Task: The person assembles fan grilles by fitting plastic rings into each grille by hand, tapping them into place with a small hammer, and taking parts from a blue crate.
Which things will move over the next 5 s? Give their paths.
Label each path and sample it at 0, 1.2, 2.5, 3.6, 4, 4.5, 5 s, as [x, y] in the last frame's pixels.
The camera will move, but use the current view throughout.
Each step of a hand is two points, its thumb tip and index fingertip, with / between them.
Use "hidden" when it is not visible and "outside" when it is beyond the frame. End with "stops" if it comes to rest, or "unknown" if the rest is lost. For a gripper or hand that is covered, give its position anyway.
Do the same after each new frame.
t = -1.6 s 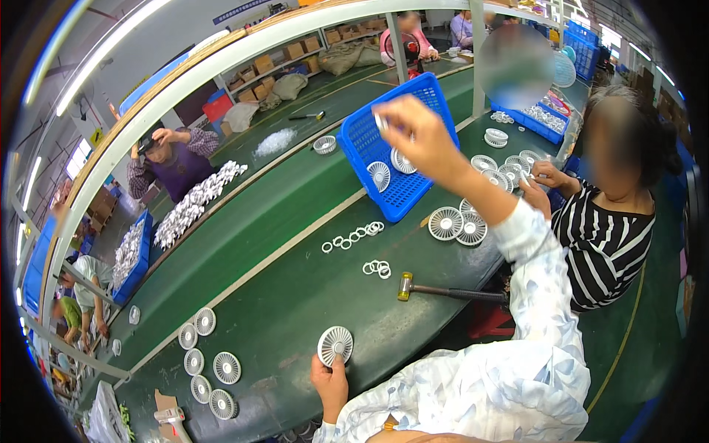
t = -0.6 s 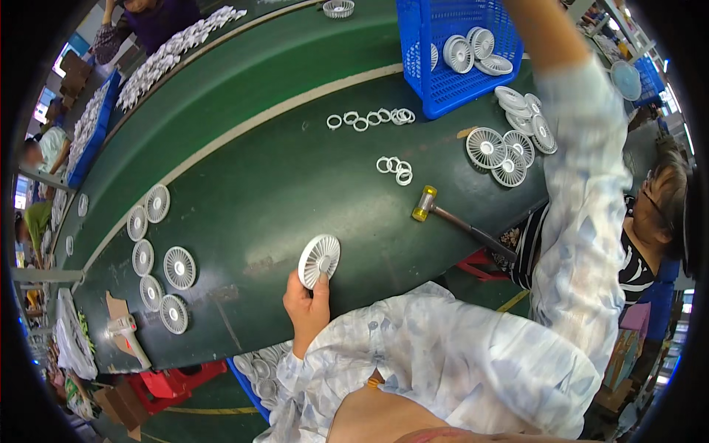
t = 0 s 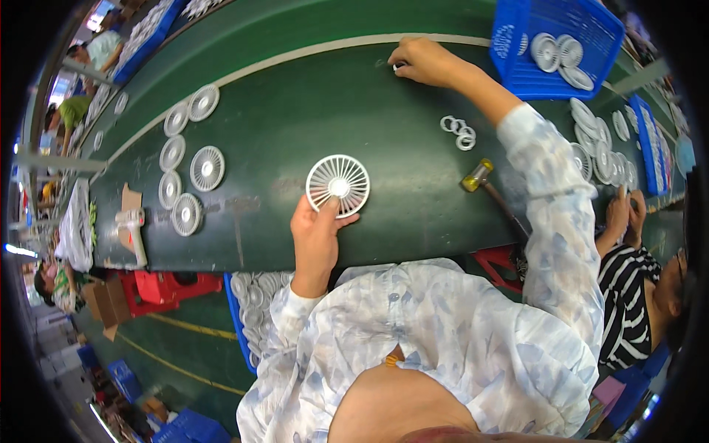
white round fan grille: [338, 186] [328, 189] [207, 131] hidden hidden hidden [196, 143]
small white plastic ring: [398, 68] [341, 189] hidden hidden hidden hidden hidden
small white plastic ring: hidden hidden hidden [404, 126] [411, 132] [421, 134] [349, 211]
left hand: [333, 198]/[333, 186] [343, 209]/[335, 191] [213, 144]/[207, 135] [271, 273]/[279, 256] [306, 300]/[295, 298] [313, 288]/[308, 292] [282, 259]/[289, 236]
right hand: [395, 73]/[387, 63] [349, 200]/[340, 183] [410, 176]/[406, 163] [404, 132]/[399, 124] [417, 135]/[416, 130] [433, 141]/[420, 125] [359, 217]/[346, 198]

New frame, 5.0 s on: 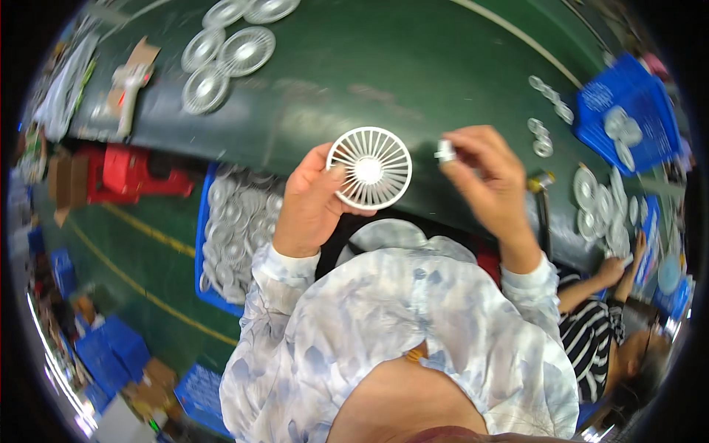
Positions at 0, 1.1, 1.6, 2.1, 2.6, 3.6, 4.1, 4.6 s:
white round fan grille: [369, 168] [434, 149] [433, 142] [331, 34] outside outside stops
small white plastic ring: [535, 82] [535, 82] [535, 82] [535, 82] [527, 86] [510, 108] [520, 115] [514, 111]
left hand: [337, 169]/[348, 148] [426, 163]/[436, 145] [429, 149]/[428, 141] [326, 52]/[318, 48] outside [266, 192]/[260, 195] [266, 167]/[259, 173] [251, 204]/[242, 189]
right hand: [452, 164]/[451, 138] [448, 168]/[451, 147] [440, 159]/[450, 140] [486, 148]/[494, 127] [530, 94]/[527, 78] [513, 110]/[510, 99] [522, 120]/[513, 100] [518, 118]/[515, 102]

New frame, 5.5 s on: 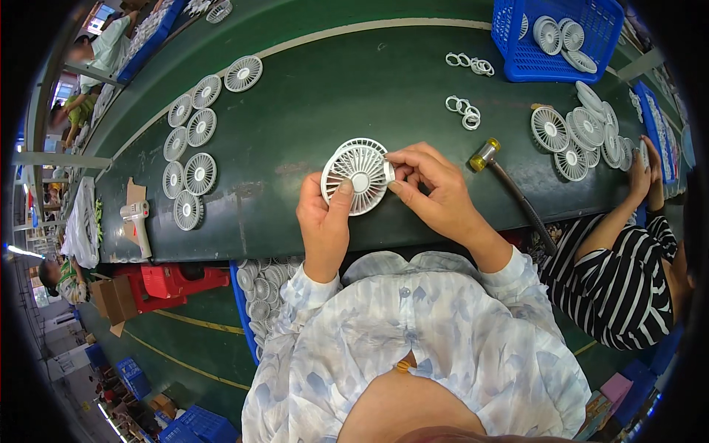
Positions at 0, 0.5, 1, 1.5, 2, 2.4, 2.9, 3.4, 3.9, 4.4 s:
white round fan grille: [353, 182] [355, 181] [347, 174] [358, 172] [359, 168] [357, 167] [356, 163] [357, 181] [326, 171] [234, 116]
small white plastic ring: [389, 172] [387, 157] [407, 140] [371, 165] [370, 169] [366, 166] [365, 164] hidden hidden hidden
small white plastic ring: hidden hidden hidden hidden hidden hidden hidden [457, 99] [457, 99] [438, 96]
left hand: [345, 179]/[342, 172] [346, 183]/[352, 166] [338, 180]/[343, 163] [358, 180]/[364, 161] [359, 186]/[369, 165] [356, 187]/[363, 165] [358, 189]/[357, 166] [351, 182]/[352, 172] [317, 177]/[310, 171] [244, 129]/[234, 115]
right hand: [397, 183]/[389, 160] [399, 162]/[380, 147] [419, 149]/[399, 129] [385, 175]/[370, 153] [382, 183]/[374, 159] [378, 183]/[369, 160] [372, 181]/[365, 157] [365, 197]/[367, 176] [390, 161]/[394, 139] [443, 102]/[440, 90]

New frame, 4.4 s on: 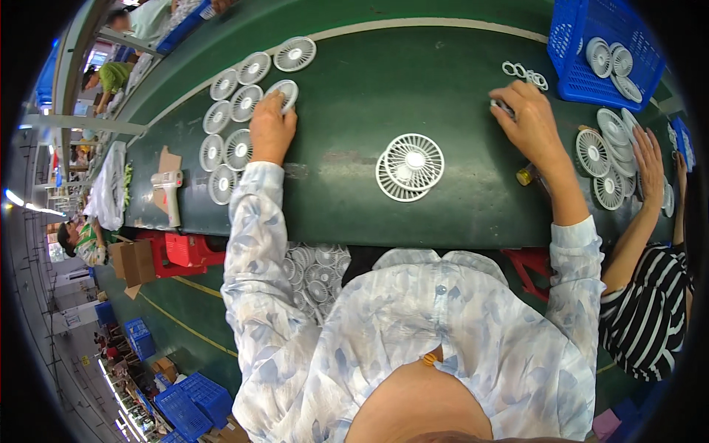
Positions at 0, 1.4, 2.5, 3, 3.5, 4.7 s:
white round fan grille: [414, 161] [403, 172] [428, 167] [425, 166] [374, 188] [271, 151]
small white plastic ring: [495, 104] hidden [442, 168] [440, 166] [385, 191] hidden
small white plastic ring: hidden [478, 144] [489, 148] [489, 148] [489, 148] [487, 164]
left hand: [290, 108]/[282, 94] [388, 170]/[395, 157] [422, 177]/[430, 158] [421, 183]/[423, 162] [368, 190]/[360, 185] [412, 188]/[384, 134]
right hand: [497, 109]/[495, 97] [485, 153]/[482, 140] [444, 181]/[438, 159] [440, 183]/[435, 164] [439, 183]/[440, 159] [486, 173]/[480, 154]

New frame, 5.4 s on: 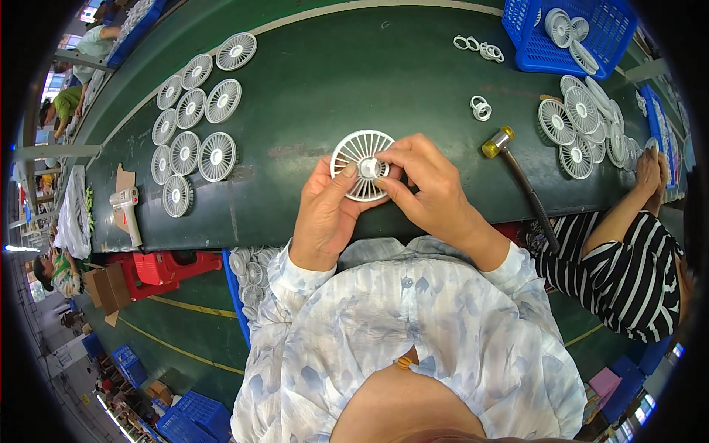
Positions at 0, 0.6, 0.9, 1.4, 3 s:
white round fan grille: [363, 165] [366, 159] [372, 155] [367, 149] [168, 203]
left hand: [348, 162]/[355, 150] [357, 165]/[371, 152] [362, 165]/[374, 151] [365, 154]/[365, 147] [300, 246]/[294, 255]
right hand: [386, 181]/[383, 159] [384, 173]/[382, 152] [387, 170]/[383, 151] [378, 164]/[378, 146] [314, 419]/[254, 409]

